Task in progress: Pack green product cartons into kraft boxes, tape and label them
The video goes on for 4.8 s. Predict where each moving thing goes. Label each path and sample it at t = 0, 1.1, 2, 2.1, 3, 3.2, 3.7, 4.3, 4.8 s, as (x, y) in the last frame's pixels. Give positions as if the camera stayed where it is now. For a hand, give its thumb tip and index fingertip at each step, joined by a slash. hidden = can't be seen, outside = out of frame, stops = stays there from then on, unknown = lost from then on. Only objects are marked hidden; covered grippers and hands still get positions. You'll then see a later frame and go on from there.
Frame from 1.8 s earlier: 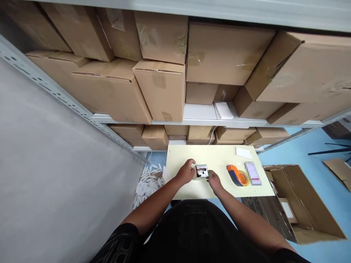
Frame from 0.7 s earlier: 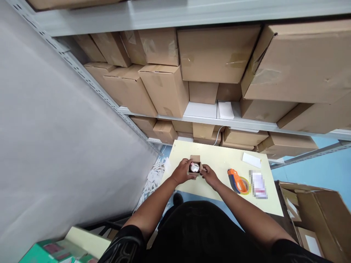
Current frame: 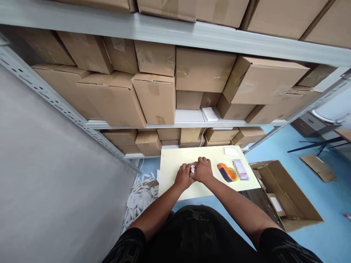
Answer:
green product carton: (193, 172) hidden hidden (192, 162) (192, 162) (192, 162) (196, 169) stops
pink bottle: (193, 169) (207, 159) (201, 164) (200, 164) (204, 163) (202, 164) (212, 157) (200, 158) (199, 162)
right hand: (192, 171)/(195, 167) (214, 146)/(210, 148) (203, 155)/(201, 150) (204, 156)/(202, 152) (205, 156)/(205, 148) (215, 150)/(206, 145) (221, 141)/(218, 143) (205, 152)/(207, 144) (202, 164)/(201, 152)

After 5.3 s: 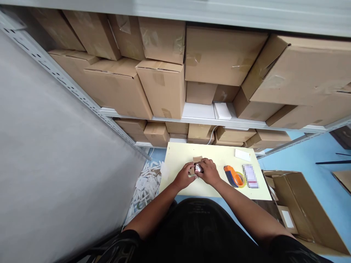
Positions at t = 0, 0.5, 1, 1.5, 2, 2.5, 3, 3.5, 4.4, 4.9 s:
green product carton: (197, 168) (199, 168) (200, 169) (199, 168) (182, 154) (176, 146) (180, 148) stops
left hand: (195, 177)/(195, 167) (195, 176)/(198, 171) (195, 172)/(198, 169) (199, 177)/(192, 164) (181, 162)/(180, 152) (174, 152)/(173, 143) (174, 172)/(172, 169) (180, 204)/(177, 200) outside (186, 236)/(185, 230)
right hand: (197, 172)/(197, 164) (204, 177)/(202, 170) (202, 172)/(204, 170) (202, 174)/(200, 168) (186, 162)/(184, 155) (178, 153)/(179, 147) (200, 171)/(199, 170) (203, 181)/(201, 180) (165, 251)/(164, 243) (227, 192)/(226, 191)

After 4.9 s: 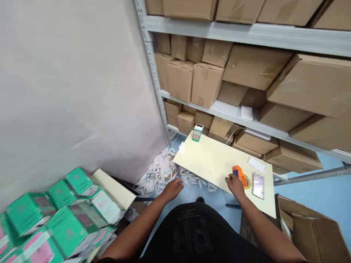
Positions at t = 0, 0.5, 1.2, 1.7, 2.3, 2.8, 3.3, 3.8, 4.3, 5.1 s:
kraft shipping box: outside outside outside outside outside outside outside hidden outside (165, 196)
left hand: (183, 185)/(183, 183) (199, 170)/(198, 169) (127, 248)/(128, 239) outside outside outside unknown
right hand: (226, 178)/(226, 178) (224, 164)/(223, 166) (150, 200)/(152, 199) outside outside unknown

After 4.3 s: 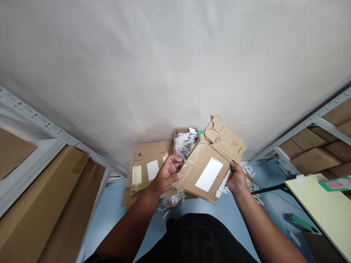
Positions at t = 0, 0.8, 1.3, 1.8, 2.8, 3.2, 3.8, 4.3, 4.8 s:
kraft shipping box: (211, 162) (331, 196) outside outside outside outside outside outside outside
left hand: (181, 175)/(180, 163) (310, 187)/(309, 183) (344, 180)/outside outside outside outside outside outside outside
right hand: (231, 164)/(231, 161) (348, 223)/(345, 223) outside outside outside outside outside outside outside

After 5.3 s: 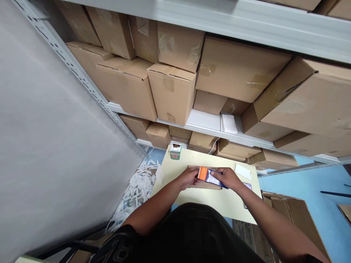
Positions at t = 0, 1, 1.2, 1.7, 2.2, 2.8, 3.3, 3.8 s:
kraft shipping box: (203, 180) (205, 184) (206, 183) (210, 182) (212, 182) (207, 182) (209, 183) (212, 183)
orange and blue tape dispenser: (211, 177) (211, 182) (213, 182) (213, 184) (211, 184) (205, 182) (215, 185) (246, 192)
left hand: (202, 170)/(203, 173) (186, 183)/(188, 185) (191, 180)/(192, 184) (200, 193)/(200, 172) (203, 198)/(205, 175) (197, 196)/(198, 175) stops
right hand: (211, 172)/(218, 179) (209, 178)/(219, 182) (211, 178)/(221, 183) (212, 178)/(221, 183) (210, 178)/(217, 181) (203, 177)/(209, 179) (214, 179)/(221, 183) (245, 186)/(253, 196)

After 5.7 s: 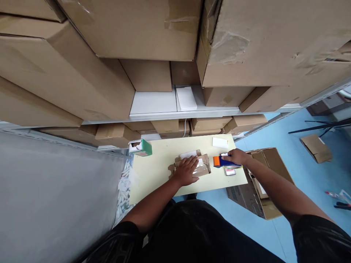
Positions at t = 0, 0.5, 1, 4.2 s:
kraft shipping box: (192, 165) (193, 164) (192, 165) (180, 175)
orange and blue tape dispenser: (225, 161) (224, 160) (222, 167) (210, 171)
left hand: (198, 178)/(200, 160) (199, 179)/(202, 163) (198, 179)/(201, 165) (165, 183)/(162, 174)
right hand: (222, 157)/(229, 161) (221, 157)/(230, 159) (215, 161)/(223, 163) unknown

